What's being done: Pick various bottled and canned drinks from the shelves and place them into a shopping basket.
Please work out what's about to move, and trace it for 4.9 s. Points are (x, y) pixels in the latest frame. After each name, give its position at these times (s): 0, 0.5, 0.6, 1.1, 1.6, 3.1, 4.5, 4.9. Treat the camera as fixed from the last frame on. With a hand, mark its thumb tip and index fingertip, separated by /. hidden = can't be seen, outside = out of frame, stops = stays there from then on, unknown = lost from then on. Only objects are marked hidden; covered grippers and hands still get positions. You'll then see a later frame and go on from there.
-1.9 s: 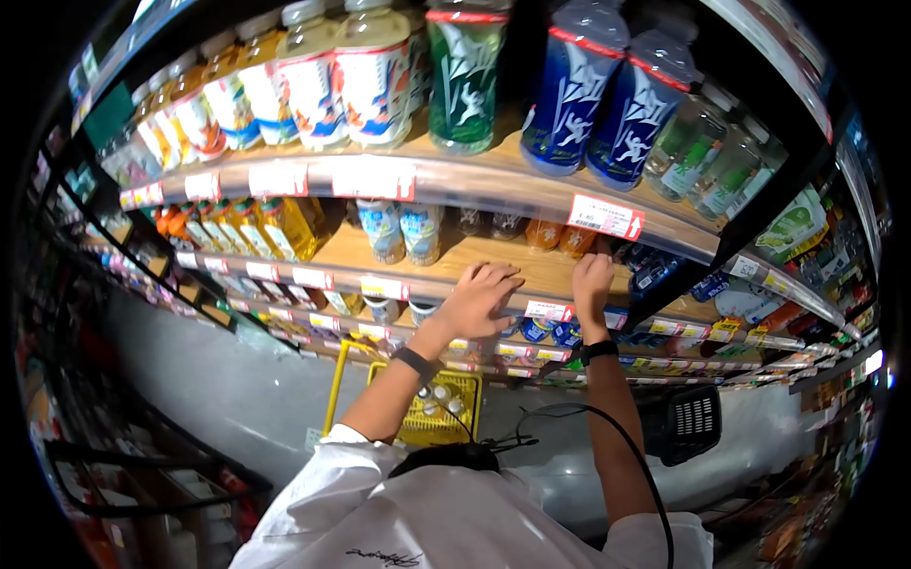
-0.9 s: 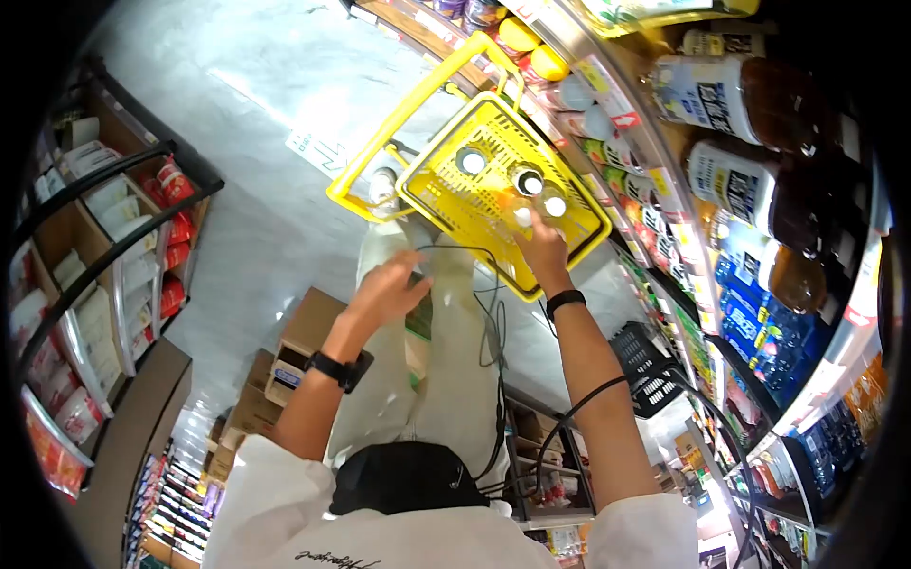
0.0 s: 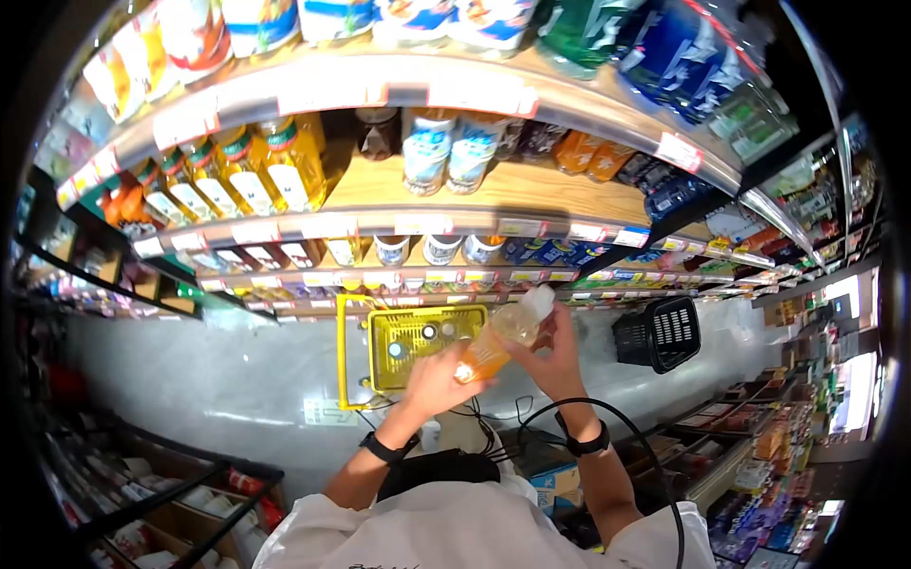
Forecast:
orange drink bottle: (501, 339) (640, 242) (636, 219) (615, 177) (598, 183) stops
purple drink bottle: (467, 341) (467, 341) (467, 341) (467, 341) (467, 341) (461, 346) (572, 168) (573, 164)
left hand: (489, 380)/(469, 340) (560, 315)/(540, 270) (528, 312)/(506, 283) (403, 334)/(384, 335) (379, 347)/(365, 347) (404, 435)/(392, 434) (596, 176)/(565, 156) (589, 178)/(551, 153)
right hand: (508, 337)/(528, 302) (620, 253)/(654, 217) (619, 228)/(649, 197) (603, 181)/(626, 166) (600, 181)/(615, 172) (460, 350)/(467, 339) (654, 322)/(655, 320) (635, 322)/(635, 318)

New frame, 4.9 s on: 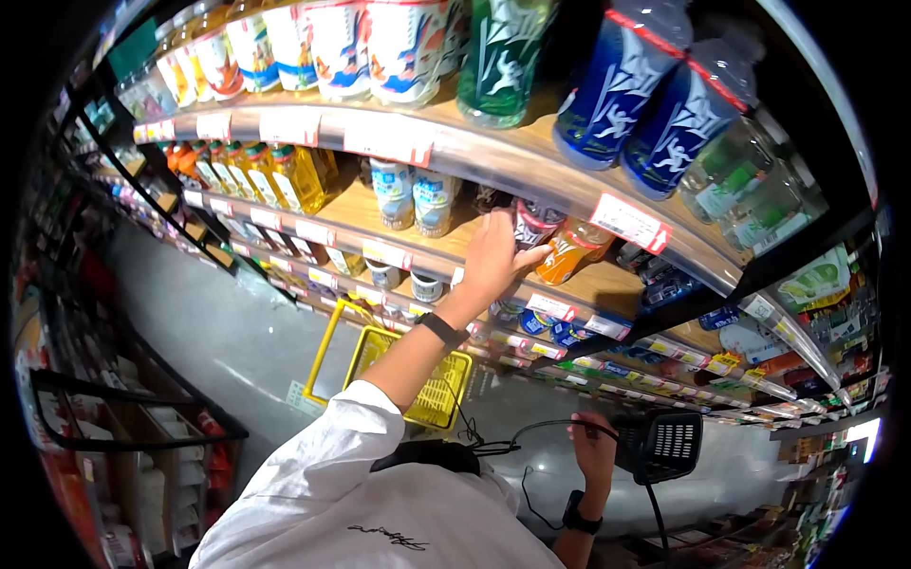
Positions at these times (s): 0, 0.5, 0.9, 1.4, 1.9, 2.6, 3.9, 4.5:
purple drink bottle: (429, 367) (429, 367) (426, 366) (428, 386) (451, 372) (480, 219) stops
left hand: (545, 246)/(511, 212) (368, 366)/(367, 363) (366, 403)/(362, 399) (390, 400)/(380, 381) (428, 388)/(434, 336) (498, 233)/(464, 197) (407, 283)/(402, 261) (309, 401)/(304, 392)
right hand: (574, 415)/(577, 412) (457, 396)/(460, 388) (419, 367)/(420, 350) (418, 381)/(431, 377) (440, 374)/(475, 347) (574, 414)/(562, 423) (494, 391)/(490, 402) (399, 370)/(406, 355)

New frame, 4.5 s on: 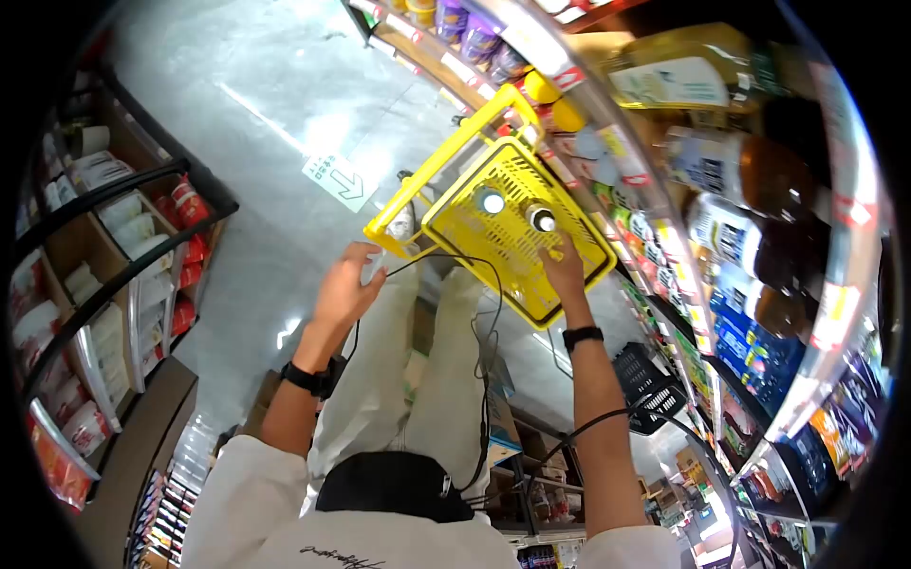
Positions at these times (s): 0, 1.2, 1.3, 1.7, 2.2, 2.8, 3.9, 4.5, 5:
dark tea bottle with white label: (541, 218) (552, 309) (613, 333) (866, 222) hidden hidden hidden hidden hidden
blue drink bottle with light blue cap: (490, 201) (490, 201) (490, 201) (490, 201) (490, 201) hidden (519, 244) (690, 459) (737, 503)
left hand: (381, 264)/(375, 243) (610, 333)/(654, 281) (729, 405)/(800, 355) unknown
right hand: (539, 242)/(556, 223) (588, 385)/(625, 352) (612, 407)/(643, 383) (628, 486)/(630, 480) (625, 486)/(622, 483) (610, 454)/(611, 450) (515, 255)/(533, 236) (687, 497)/(731, 485) (725, 513)/(767, 500)

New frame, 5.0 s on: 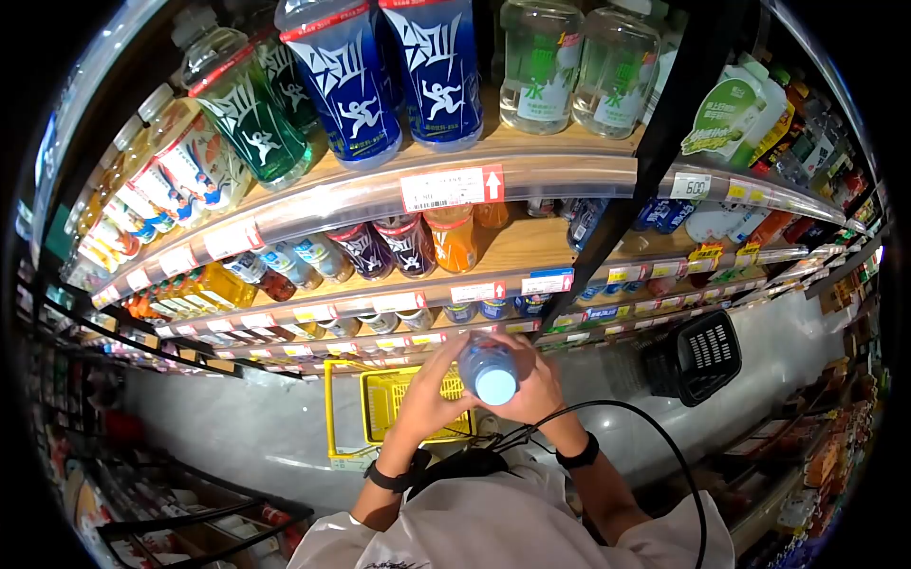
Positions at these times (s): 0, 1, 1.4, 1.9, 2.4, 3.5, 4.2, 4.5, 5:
blue drink bottle with light blue cap: (488, 370) (551, 229) (541, 228) (516, 240) stops
left hand: (480, 392)/(467, 337) (412, 394)/(404, 378) (394, 398)/(389, 382) (349, 398)/(348, 384) (348, 412)/(347, 399) (345, 414)/(344, 404) (357, 413)/(356, 401) (360, 416)/(358, 404) (361, 420)/(359, 410)
right hand: (475, 390)/(491, 331) (529, 232)/(577, 201) (535, 233)/(574, 211) (499, 45)/outside (485, 80)/(557, 26) (369, 41)/(416, 4) (365, 47)/(415, 25) (367, 48)/(432, 29) (378, 48)/(437, 34)

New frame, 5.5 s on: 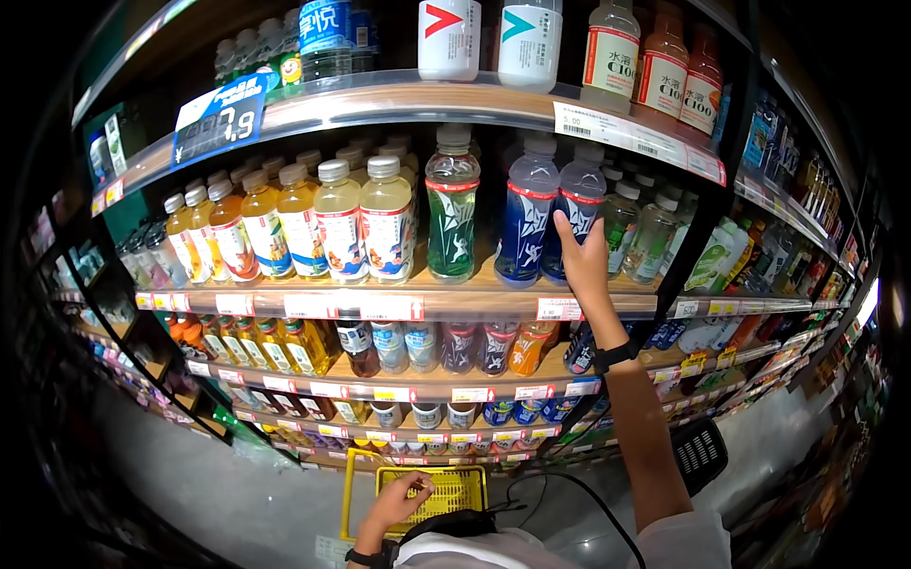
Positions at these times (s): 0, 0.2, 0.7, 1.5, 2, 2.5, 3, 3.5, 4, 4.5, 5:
clear bottle with green label: (619, 228) (619, 228) (619, 228) (617, 237) (601, 309) (435, 442) (403, 463) (396, 473) (390, 526) (412, 537) (419, 520)
clear bottle with green label: (652, 239) (652, 239) (652, 239) (652, 239) (652, 239) (652, 239) (648, 241) (528, 369) (443, 487) (454, 508) (457, 515)
left hand: (433, 485)/(429, 478) (432, 486)/(429, 479) (438, 486)/(434, 478) (441, 481)/(437, 473) (480, 445)/(468, 398) (447, 469)/(438, 424) (409, 491)/(412, 440) (395, 485)/(395, 456) (403, 529)/(385, 512) (419, 541)/(401, 530) (426, 522)/(411, 513)
right hand: (558, 211)/(576, 205) (560, 210)/(573, 210) (563, 213)/(577, 217) (600, 240)/(643, 230) (576, 346)/(637, 300) (620, 266)/(666, 229) (634, 238)/(681, 214) (533, 388)/(561, 310) (445, 495)/(442, 470) (459, 512)/(455, 496) (457, 516)/(451, 503)

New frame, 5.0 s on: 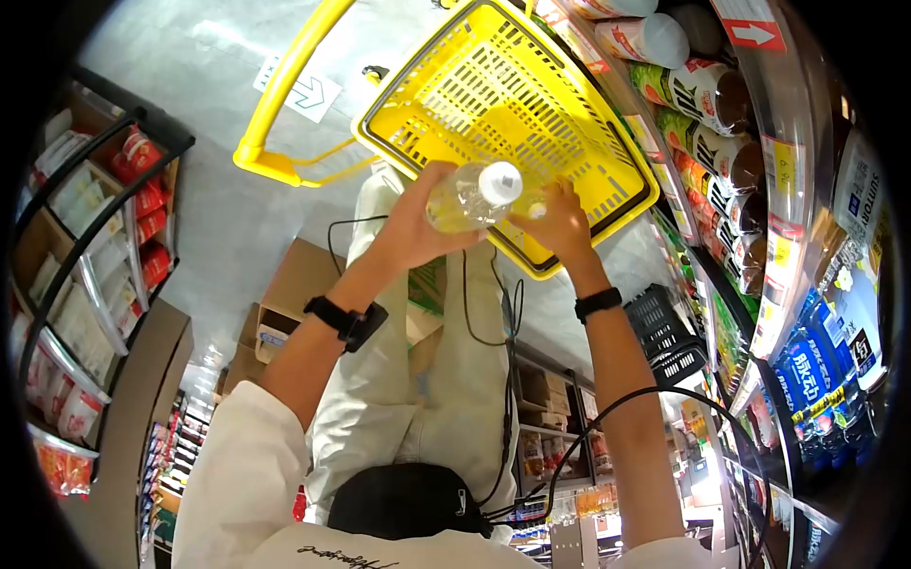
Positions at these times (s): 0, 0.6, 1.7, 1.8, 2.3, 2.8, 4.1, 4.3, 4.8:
clear bottle with green label: (468, 198) (509, 173) stops
clear bottle with green label: hidden hidden hidden hidden hidden hidden (540, 267) (564, 206) (565, 186)
left hand: (481, 230)/(466, 170) (503, 190)/(498, 136) (489, 291)/(485, 243) (510, 326)/(502, 275) outside unknown
right hand: (529, 205)/(545, 175) (512, 181)/(523, 154) (584, 340)/(606, 314) (677, 434)/(690, 417) unknown

